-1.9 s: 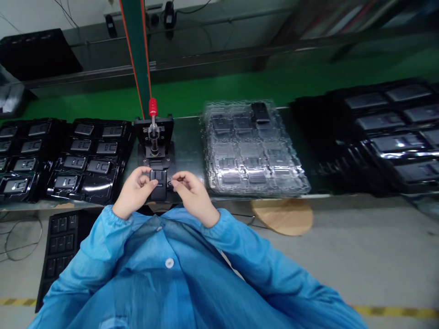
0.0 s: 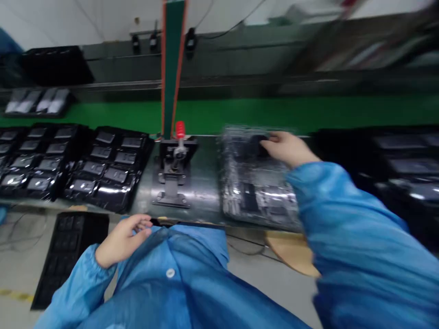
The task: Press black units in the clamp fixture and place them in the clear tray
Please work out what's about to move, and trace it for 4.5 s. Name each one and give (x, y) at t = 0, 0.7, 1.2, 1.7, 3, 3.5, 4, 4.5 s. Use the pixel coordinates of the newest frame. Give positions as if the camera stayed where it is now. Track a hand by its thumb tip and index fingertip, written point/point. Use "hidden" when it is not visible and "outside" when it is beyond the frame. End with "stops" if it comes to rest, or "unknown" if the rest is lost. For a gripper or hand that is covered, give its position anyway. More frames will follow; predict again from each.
black rectangular unit: (115, 175) (117, 176) (116, 172) (164, 194) (168, 191) (168, 191) stops
left hand: (150, 231)/(151, 220) (111, 179)/(120, 168) (114, 178)/(117, 165) (161, 200)/(161, 188) (169, 196)/(166, 184) (168, 197)/(166, 185) (166, 200)/(164, 187) (168, 202)/(164, 190)
right hand: (257, 140)/(266, 136) (231, 210)/(228, 206) (213, 218)/(208, 217) (167, 220)/(162, 202) (175, 199)/(170, 185) (178, 196)/(173, 184) (191, 175)/(186, 173) (167, 117)/(175, 119)

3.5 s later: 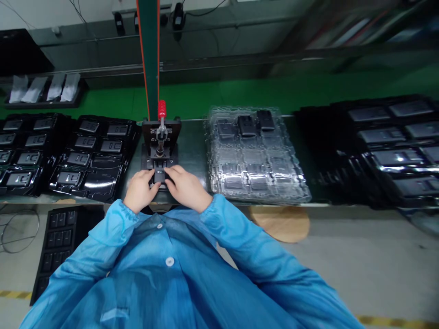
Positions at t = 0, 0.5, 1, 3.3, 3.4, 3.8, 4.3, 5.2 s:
right hand: (168, 180)/(163, 168) (179, 157)/(175, 156) (149, 96)/(157, 97) unknown

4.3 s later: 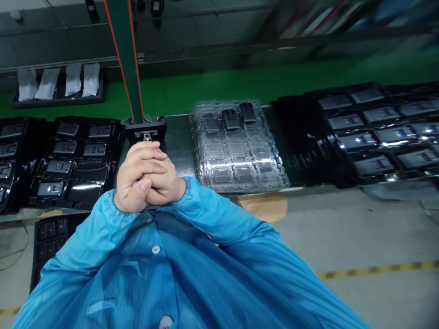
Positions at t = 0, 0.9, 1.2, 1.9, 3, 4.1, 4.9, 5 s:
black rectangular unit: hidden (151, 174) (151, 175) (158, 199) (211, 116) (210, 120) stops
black rectangular unit: (95, 150) (95, 150) (95, 150) (95, 150) (95, 150) (97, 151) (93, 157) (106, 167)
left hand: (151, 185)/(165, 174) (147, 174)/(144, 171) (149, 172)/(145, 168) (158, 198)/(150, 185) (136, 227)/(135, 215) (91, 158)/(96, 146) (93, 167)/(91, 153) (106, 178)/(104, 163)
right hand: (136, 190)/(133, 185) (155, 106)/(159, 117) (175, 174)/(173, 180) (163, 190)/(166, 187) (218, 108)/(217, 108) (161, 218)/(160, 221) (158, 217)/(156, 219) (155, 218)/(153, 220)

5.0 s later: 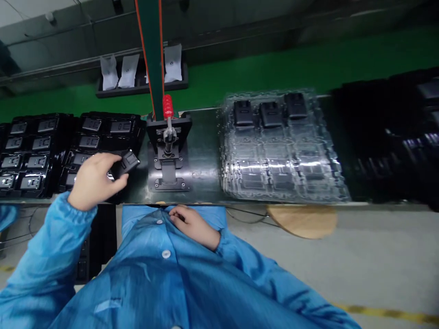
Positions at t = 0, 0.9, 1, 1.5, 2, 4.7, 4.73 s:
black rectangular unit: (125, 164) (167, 173) (167, 172) (168, 172) (167, 176) hidden hidden
left hand: (125, 174)/(123, 159) (171, 178)/(162, 174) (171, 178)/(161, 172) (171, 177)/(162, 170) (167, 181)/(164, 168) (181, 168)/(192, 165) (180, 160)/(193, 157)
right hand: (171, 216)/(170, 219) (176, 223)/(174, 227) (183, 217)/(179, 219) (176, 185)/(171, 171) (173, 184)/(171, 170) unknown

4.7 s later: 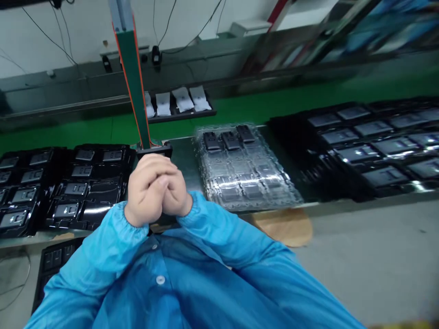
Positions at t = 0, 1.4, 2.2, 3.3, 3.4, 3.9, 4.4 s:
black rectangular unit: hidden (159, 194) (159, 194) (159, 191) (159, 191) (161, 200) (177, 209)
left hand: (168, 174)/(176, 172) (148, 170)/(146, 162) (142, 199)/(143, 198) (153, 198)/(153, 193) (154, 198)/(152, 191) (158, 208)/(154, 197) (171, 219)/(166, 207)

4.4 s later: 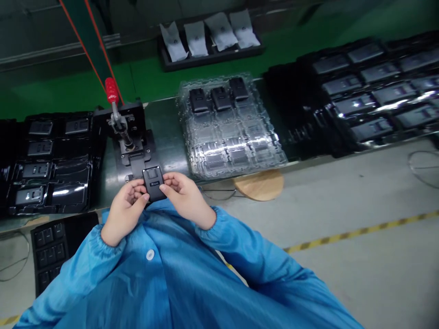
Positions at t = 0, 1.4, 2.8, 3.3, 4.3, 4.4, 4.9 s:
black rectangular unit: (154, 183) (216, 141) (206, 142) stops
left hand: (149, 194)/(144, 181) (159, 202)/(158, 211) (115, 219)/(120, 221) (29, 201)/(33, 187) (28, 199)/(30, 196) (26, 199)/(28, 195) (24, 195)/(22, 194)
right hand: (158, 186)/(160, 180) (222, 142)/(223, 141) (154, 212)/(153, 216) (143, 213)/(146, 217) stops

